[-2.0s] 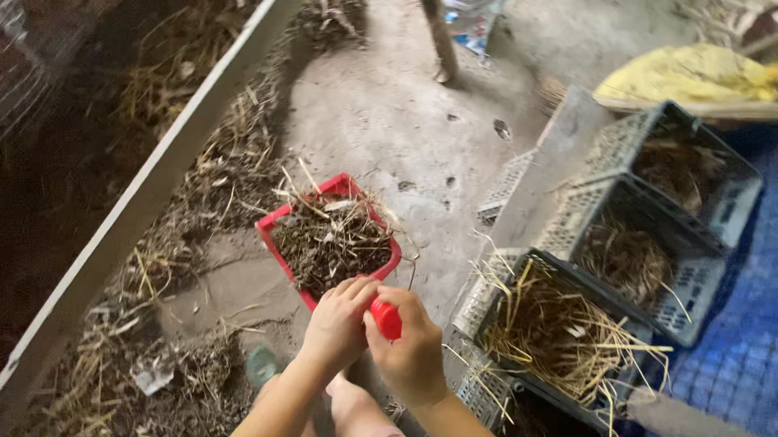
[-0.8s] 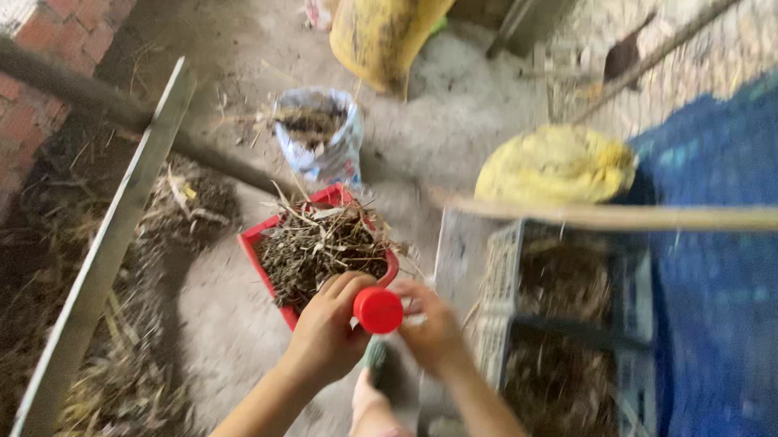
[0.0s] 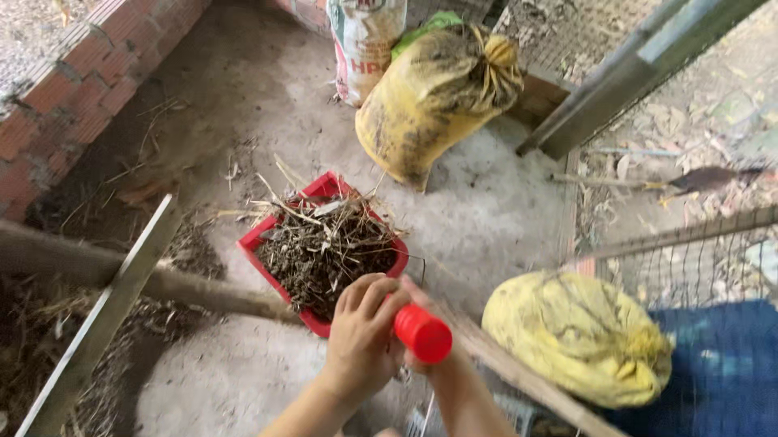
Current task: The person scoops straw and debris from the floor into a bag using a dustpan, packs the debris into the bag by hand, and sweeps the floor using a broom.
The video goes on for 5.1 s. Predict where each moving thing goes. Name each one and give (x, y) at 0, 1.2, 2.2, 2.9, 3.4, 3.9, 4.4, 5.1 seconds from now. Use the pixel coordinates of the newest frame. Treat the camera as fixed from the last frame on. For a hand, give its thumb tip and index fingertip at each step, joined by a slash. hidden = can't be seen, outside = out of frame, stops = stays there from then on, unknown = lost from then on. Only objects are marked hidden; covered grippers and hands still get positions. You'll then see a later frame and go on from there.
red long-handled dustpan: (328, 257) (364, 185) (344, 192) (318, 239) (285, 392) (288, 411) (304, 393) (319, 374)
clump of straw and debris: (323, 246) (327, 191) (312, 220) stops
left hand: (402, 329)/(407, 291) (402, 203)/(373, 192) (422, 238)/(401, 228) (317, 249)/(290, 239) (271, 366)/(236, 373) (282, 408)/(263, 422) (309, 383)/(296, 390) (315, 353)/(291, 371)
right hand: (411, 283)/(392, 287) (368, 170)/(369, 157) (353, 193)/(346, 152) (307, 205)/(319, 200) (259, 349)/(268, 350) (262, 372)/(263, 375) (278, 358)/(277, 362) (279, 333)/(277, 336)

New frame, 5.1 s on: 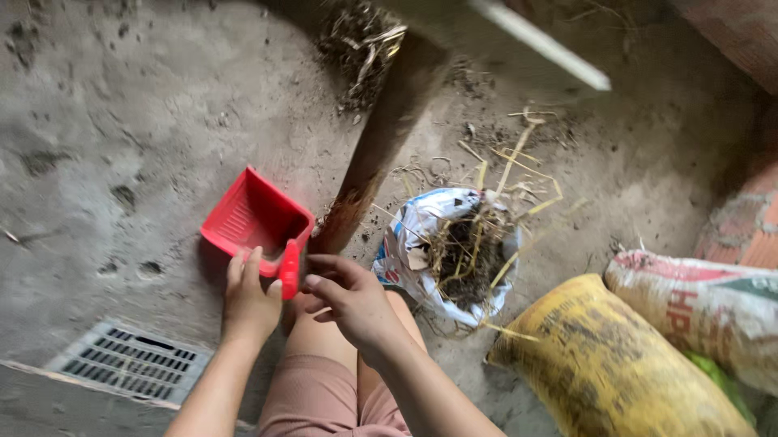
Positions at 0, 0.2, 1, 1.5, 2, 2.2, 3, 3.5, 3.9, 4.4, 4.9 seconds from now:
pale blue-white plastic bag: (450, 255) (450, 255) (450, 255) (450, 255) (447, 260) (459, 261) (544, 305) outside outside outside outside
clump of straw and debris: (468, 252) (468, 252) (468, 252) (468, 252) (443, 251) (454, 252) (535, 294) (698, 416) outside outside outside
left hand: (279, 284)/(256, 248) (306, 288)/(290, 246) (417, 329)/(406, 303) (419, 296)/(394, 287) (399, 274)/(392, 281) (401, 273)/(390, 277) (474, 294)/(468, 302) (632, 375)/(624, 384) outside outside outside
right hand: (311, 278)/(307, 261) (361, 310)/(352, 284) (567, 366)/(560, 348) (556, 313)/(555, 301) (493, 265)/(491, 264) (505, 271)/(503, 276) (582, 341)/(579, 353) outside outside outside outside

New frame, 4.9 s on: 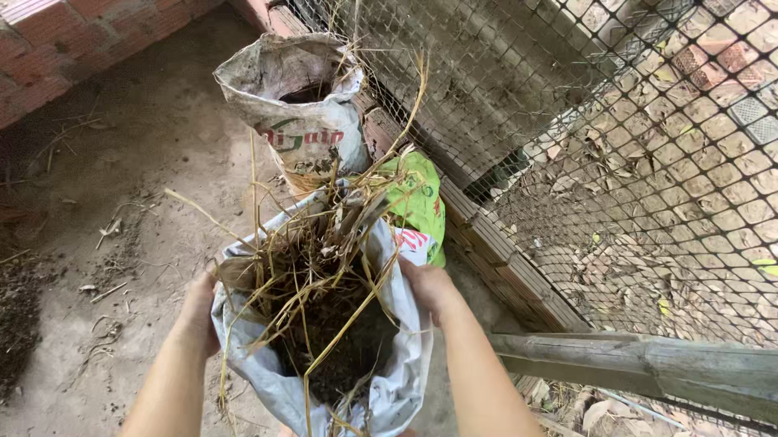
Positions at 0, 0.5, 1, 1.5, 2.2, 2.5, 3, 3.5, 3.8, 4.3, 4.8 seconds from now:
pale blue-white plastic bag: (326, 316) (335, 298) (336, 289) (325, 282) (333, 318) (331, 337) (286, 362) (334, 351) (331, 334) (322, 372) (317, 345)
clump of straw and debris: (316, 297) (325, 292) (333, 289) (345, 272) (340, 297) (330, 304) (289, 331) (335, 322) (339, 302) (328, 325) (322, 321)
left hand: (215, 262)/(243, 275) (251, 246)/(275, 260) (258, 239)/(263, 226) (204, 218)/(185, 197) (288, 378)/(291, 352) (273, 414)/(257, 360) outside/(106, 391) outside/(254, 406) (203, 418)/(215, 384) outside/(201, 381) (162, 383)/(179, 370)
right hand: (400, 258)/(400, 275) (397, 245)/(393, 238) (429, 240)/(426, 228) (464, 222)/(471, 219) (446, 367)/(428, 339) (442, 371)/(444, 351) (475, 293)/(486, 275) (506, 340)/(523, 305) (498, 334)/(481, 302) outside/(342, 414) outside

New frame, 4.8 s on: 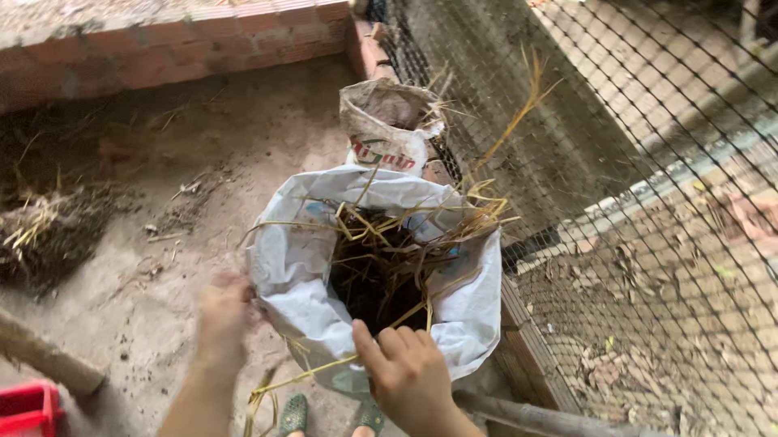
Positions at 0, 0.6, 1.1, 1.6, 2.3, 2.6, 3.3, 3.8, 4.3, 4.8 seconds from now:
pale blue-white plastic bag: (377, 277) (378, 281) (381, 272) (376, 281) (385, 272) (381, 276) (406, 277) (405, 296) (420, 292) (397, 294)
clump of straw and debris: (383, 265) (387, 266) (373, 275) (390, 260) (397, 251) (399, 265) (417, 270) (420, 285) (428, 279) (409, 270)
left hand: (251, 271)/(257, 274) (284, 269)/(264, 222) (285, 264)/(302, 242) (265, 277)/(281, 249) (414, 321)/(393, 297) (471, 347)/(435, 310) (481, 356)/(488, 324) (481, 382)/(469, 335) (480, 395)/(422, 344) (347, 226)/(336, 182)
right hand: (373, 360)/(358, 323) (316, 379)/(329, 328) (373, 185)/(354, 164) (387, 189)/(377, 189) (478, 238)/(475, 187) (471, 268)/(487, 214) (503, 243)/(501, 180) (469, 316)/(496, 308) (490, 284)/(487, 285) (446, 219)/(432, 172)

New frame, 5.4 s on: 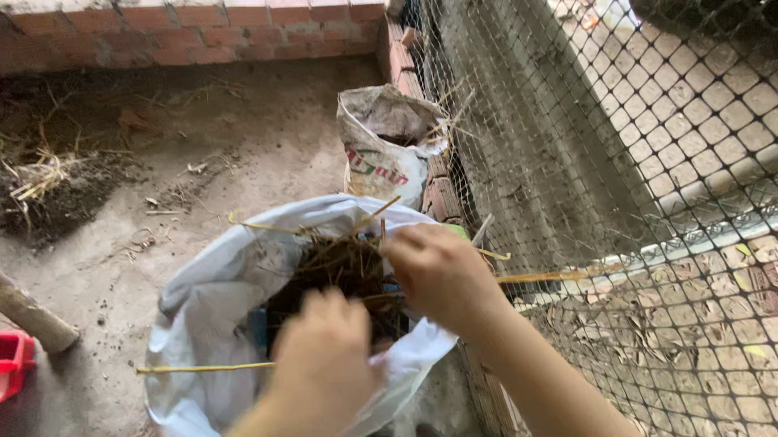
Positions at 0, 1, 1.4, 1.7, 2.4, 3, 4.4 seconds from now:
pale blue-white plastic bag: (298, 316) (336, 347) (338, 338) (332, 351) (309, 332) (328, 332) (326, 372)
clump of straw and debris: (334, 279) (343, 339) (338, 320) (319, 331) (325, 324) (327, 324) (266, 390)
left hand: (381, 364)/(349, 320) outside/(340, 421) outside outside (308, 357)/(326, 315) (278, 351)/(281, 325) outside/(154, 387)
right hand: (398, 268)/(392, 240) (444, 305)/(430, 279) (310, 357)/(296, 352) (346, 399)/(326, 360) (378, 331)/(348, 316) (387, 369)/(395, 342) (268, 421)/(241, 317)

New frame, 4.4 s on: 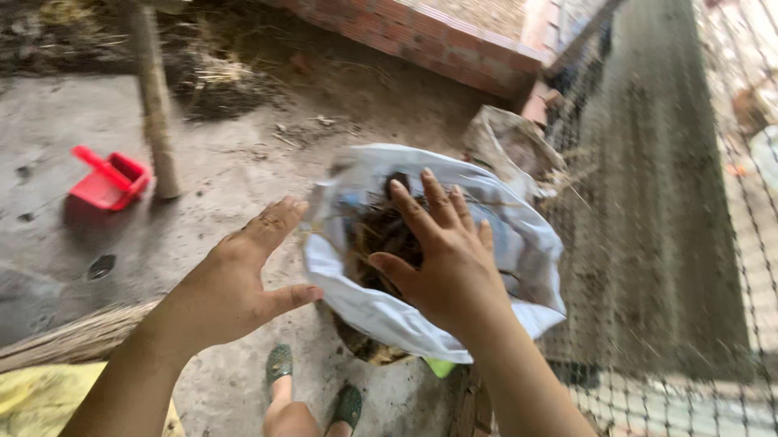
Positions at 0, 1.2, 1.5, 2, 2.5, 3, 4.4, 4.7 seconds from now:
left hand: (321, 296)/(306, 199) outside outside outside outside outside outside outside
right hand: (373, 262)/(396, 179) outside outside outside outside outside outside outside

